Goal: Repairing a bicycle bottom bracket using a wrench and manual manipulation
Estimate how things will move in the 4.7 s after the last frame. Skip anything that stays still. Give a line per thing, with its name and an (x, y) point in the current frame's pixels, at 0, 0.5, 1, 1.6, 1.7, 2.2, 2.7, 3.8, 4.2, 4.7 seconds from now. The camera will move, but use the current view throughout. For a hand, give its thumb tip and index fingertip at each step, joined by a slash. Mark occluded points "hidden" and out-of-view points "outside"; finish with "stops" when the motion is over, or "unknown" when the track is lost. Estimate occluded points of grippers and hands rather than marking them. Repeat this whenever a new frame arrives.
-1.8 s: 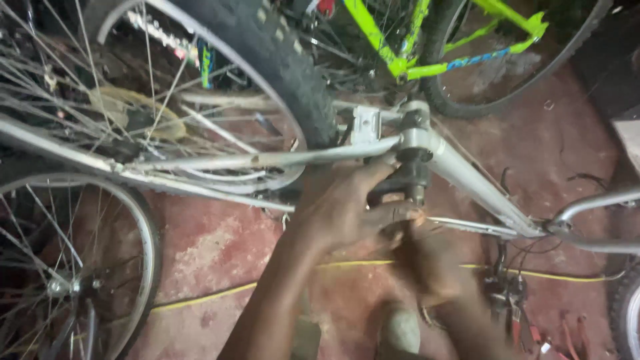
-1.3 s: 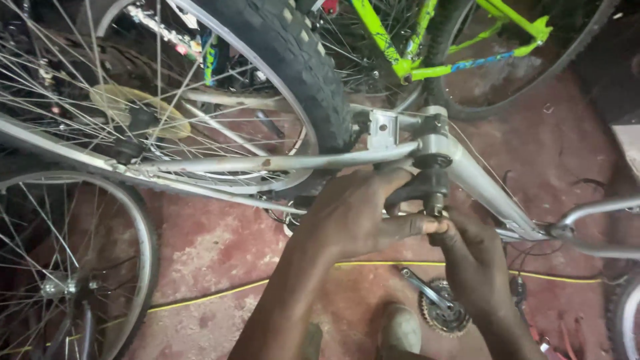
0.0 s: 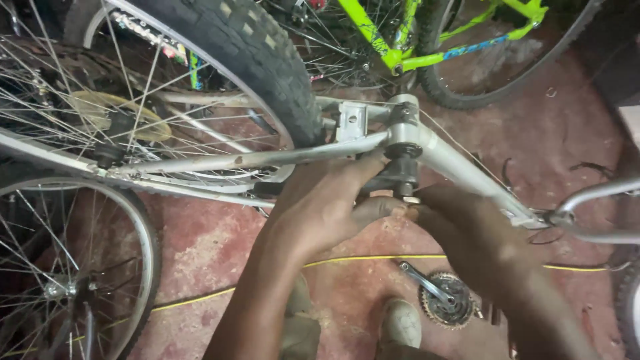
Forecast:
silver open-end wrench: (413, 200) (444, 205) (421, 206) (426, 209) (438, 209) (412, 200) (426, 210) (418, 202) stops
metal crank puller bolt: (404, 191) (416, 198) (412, 197) (415, 195) (419, 196) (410, 192) (408, 195) (416, 187) (417, 194) (415, 197)
left hand: (401, 212)/(392, 169) (392, 216)/(400, 167) (387, 216)/(400, 168) (411, 221)/(399, 177) (406, 219)/(401, 170) (405, 214)/(384, 185) (400, 215)/(395, 176) (408, 198)/(396, 184) (403, 197)/(393, 183) (393, 196)/(392, 184)
right hand: (415, 218)/(406, 205) (440, 217)/(433, 211) (439, 222)/(430, 204) (428, 226)/(427, 224) (439, 222)/(435, 216) (424, 215)/(428, 210) (428, 223)/(422, 210) (431, 207)/(411, 218) (426, 209)/(433, 205) (422, 210)/(436, 212)

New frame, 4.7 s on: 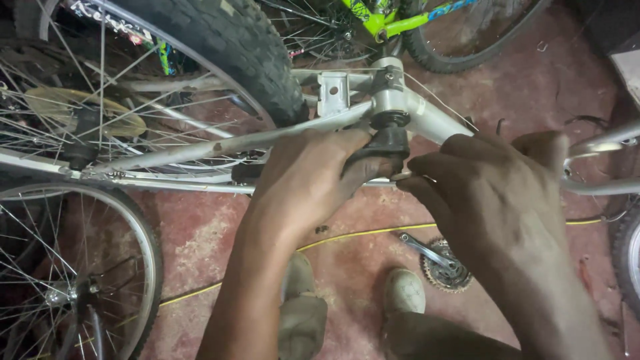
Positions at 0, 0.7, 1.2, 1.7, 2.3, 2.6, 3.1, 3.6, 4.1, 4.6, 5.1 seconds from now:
silver open-end wrench: (403, 176) (394, 177) (410, 169) (396, 177) (401, 170) (406, 167) (402, 168) (406, 171) (407, 176) (435, 167) (402, 164)
metal crank puller bolt: (395, 168) (399, 163) (401, 162) (398, 169) (397, 161) (398, 160) (400, 160) (403, 164) (404, 166) (415, 163) (397, 158)
left hand: (371, 169)/(370, 157) (380, 162)/(371, 153) (378, 160)/(373, 151) (383, 161)/(366, 158) (380, 162)/(371, 154) (382, 159)/(368, 156) (384, 161)/(370, 155) (389, 160)/(376, 152) (391, 162)/(384, 157) (392, 162)/(380, 159) (380, 156)/(373, 154)
right hand: (402, 181)/(418, 181) (401, 186)/(382, 189) (416, 176)/(416, 150) (395, 191)/(381, 179) (405, 187)/(400, 180) (410, 176)/(410, 161) (411, 193)/(404, 178) (407, 190)/(399, 184) (403, 191)/(390, 194) (447, 183)/(441, 166) (411, 174)/(421, 171)

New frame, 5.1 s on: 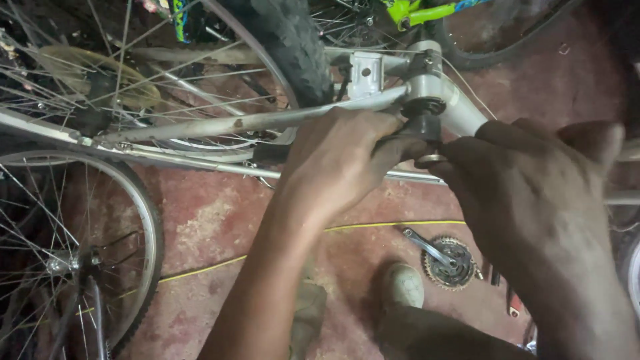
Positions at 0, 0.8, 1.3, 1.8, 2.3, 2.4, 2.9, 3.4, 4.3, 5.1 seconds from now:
silver open-end wrench: (431, 159) (433, 169) (436, 165) (429, 165) (439, 155) (438, 160) (424, 165) (436, 161) (451, 164) (429, 166)
left hand: (412, 148)/(403, 146) (426, 152)/(408, 148) (416, 152)/(407, 150) (423, 150)/(407, 152) (427, 147)/(407, 150) (427, 148)/(406, 155) (415, 147)/(405, 159) (415, 149)/(398, 148) (417, 154)/(406, 160) (419, 150)/(399, 169)
right hand: (440, 169)/(449, 168) (433, 177)/(440, 161) (443, 174)/(450, 176) (427, 183)/(420, 177) (448, 175)/(450, 164) (436, 180)/(441, 165) (419, 174)/(402, 176) (436, 170)/(448, 162) (439, 186)/(449, 166) (420, 178)/(402, 181)

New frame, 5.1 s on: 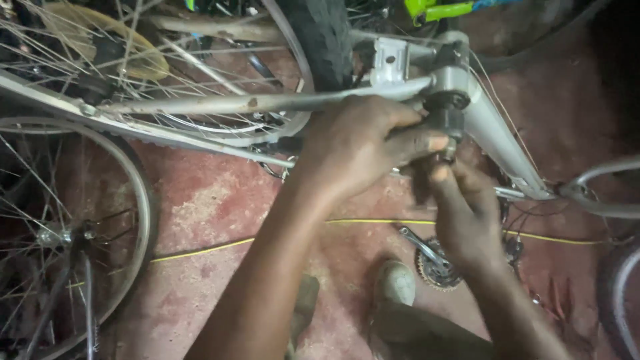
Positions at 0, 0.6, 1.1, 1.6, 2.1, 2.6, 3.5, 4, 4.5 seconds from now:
silver open-end wrench: (446, 160) (456, 153) (445, 158) (471, 150) (461, 151) (457, 154) (459, 160) (446, 159) (473, 153)
black crank arm: (414, 127) (427, 126) (429, 125) (421, 127) (429, 125) (424, 129) (425, 128) (423, 129) (429, 130)
left hand: (446, 141)/(419, 160) (437, 142)/(424, 138) (459, 138)/(436, 144) (422, 149)/(425, 117) (425, 146)/(425, 131) (426, 143)/(418, 137) (428, 141)/(426, 135) (425, 143)/(427, 138) (431, 141)/(430, 133)
right hand: (437, 172)/(417, 174) (455, 167)/(468, 165) (445, 169)/(431, 162) (476, 163)/(465, 142) (464, 168)/(474, 172) (453, 175)/(450, 176) (461, 168)/(466, 157) (442, 170)/(431, 166) (458, 165)/(474, 144)

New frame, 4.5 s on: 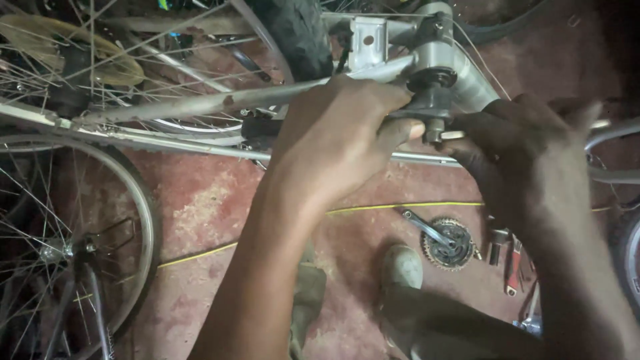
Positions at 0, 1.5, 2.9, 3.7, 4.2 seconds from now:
silver open-end wrench: (452, 135) (449, 136) (435, 141) (440, 132) (427, 135)
left hand: (402, 127)/(402, 117) (406, 123)/(400, 122) (394, 123)/(392, 115) (400, 115)/(392, 117) (397, 128)/(396, 88)
right hand: (437, 149)/(454, 124) (449, 151)/(452, 120) (430, 153)/(426, 151) (439, 146)/(450, 129) (421, 151)/(408, 155)

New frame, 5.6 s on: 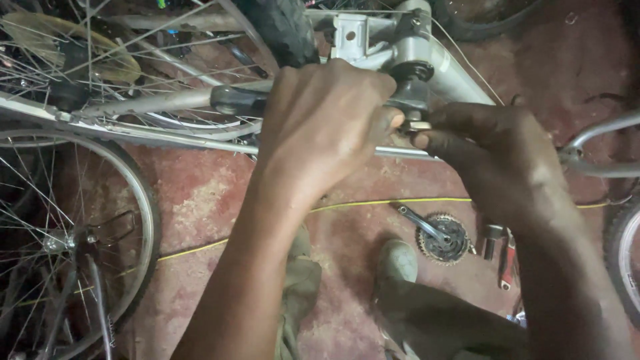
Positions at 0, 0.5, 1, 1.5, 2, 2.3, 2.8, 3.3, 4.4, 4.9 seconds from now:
silver open-end wrench: (420, 126) (412, 120) (415, 114) (407, 124) (411, 114) (422, 125) (415, 129) (413, 121) (417, 124) (421, 124)
black crank arm: (392, 101) (372, 100) (374, 93) (366, 105) (368, 99) (378, 102) (382, 102) (385, 100) (376, 104) (377, 109)
metal crank puller bolt: (411, 121) (403, 115) (406, 110) (398, 120) (403, 113) (411, 119) (405, 122) (409, 118) (412, 124) (415, 125)
left hand: (367, 107)/(367, 110) (381, 114)/(378, 94) (386, 113)/(381, 84) (387, 120)/(382, 94) (383, 123)/(390, 102) (383, 126)/(383, 114) (374, 113)/(367, 108) (368, 112)/(367, 101) (381, 127)/(384, 91) (372, 128)/(387, 92)
right hand: (426, 145)/(422, 131) (414, 139)/(412, 135) (415, 132)/(412, 129) (406, 135)/(410, 139) (423, 138)/(425, 130) (429, 136)/(435, 140) (425, 136)/(430, 129) (420, 130)/(448, 129) (441, 128)/(455, 120) (453, 121)/(450, 123)

